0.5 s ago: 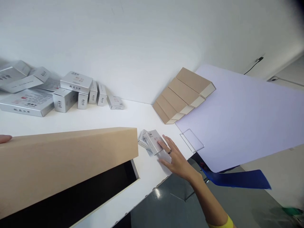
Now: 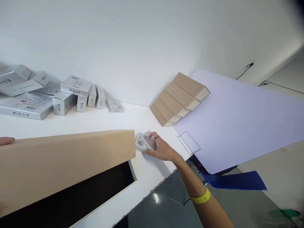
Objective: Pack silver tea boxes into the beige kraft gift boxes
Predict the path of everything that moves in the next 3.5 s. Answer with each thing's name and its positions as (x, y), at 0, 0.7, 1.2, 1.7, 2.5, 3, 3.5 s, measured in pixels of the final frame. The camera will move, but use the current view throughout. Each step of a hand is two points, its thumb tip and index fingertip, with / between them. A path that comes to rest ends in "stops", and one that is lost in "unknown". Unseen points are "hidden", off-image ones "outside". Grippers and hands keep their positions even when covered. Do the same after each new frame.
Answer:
stack of silver tea boxes: (145, 142) (109, 99) (88, 121) stops
silver tea box: (114, 105) (114, 104) (114, 103) (119, 88) (90, 106) stops
pair of silver tea boxes: (96, 96) (96, 96) (96, 96) (96, 96) (91, 96) (136, 104) (105, 77)
right hand: (146, 152)/(149, 138) (110, 110)/(115, 96) (112, 105)/(117, 101) (124, 93)/(126, 91) (93, 94)/(97, 92) (132, 97)/(134, 98) (117, 88)/(118, 77)

